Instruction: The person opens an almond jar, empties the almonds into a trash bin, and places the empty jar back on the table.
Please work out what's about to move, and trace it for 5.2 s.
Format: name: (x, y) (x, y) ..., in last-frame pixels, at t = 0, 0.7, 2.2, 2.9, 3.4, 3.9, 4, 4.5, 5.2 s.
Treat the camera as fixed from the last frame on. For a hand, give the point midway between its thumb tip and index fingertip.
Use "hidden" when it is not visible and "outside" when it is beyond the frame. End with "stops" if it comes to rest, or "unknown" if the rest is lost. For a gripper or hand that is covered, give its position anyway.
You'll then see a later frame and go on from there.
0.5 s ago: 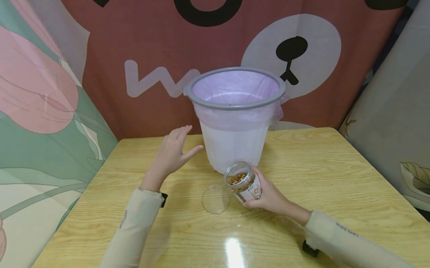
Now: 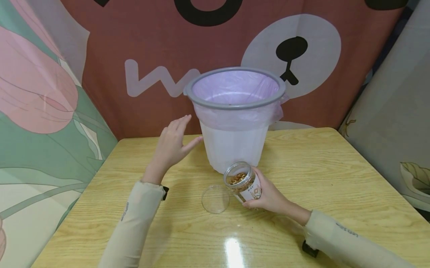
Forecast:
clear plastic almond jar: (243, 185) (243, 185) (244, 184) (243, 184) (248, 176) (261, 163) (264, 160) (271, 152) (275, 132)
left hand: (198, 127) (197, 115) (200, 99) stops
right hand: (246, 185) (246, 185) (246, 184) (246, 184) (251, 178) (266, 166) (268, 163) (275, 154) (281, 135)

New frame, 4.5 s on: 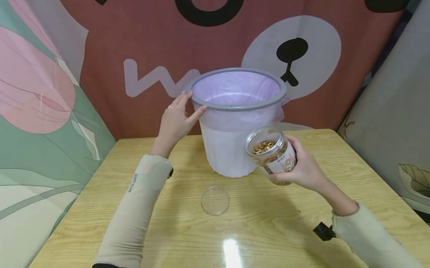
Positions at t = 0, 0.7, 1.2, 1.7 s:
clear plastic almond jar: (272, 153) (277, 133) (284, 109) (285, 84)
right hand: (276, 156) (283, 136) (291, 113) (291, 88)

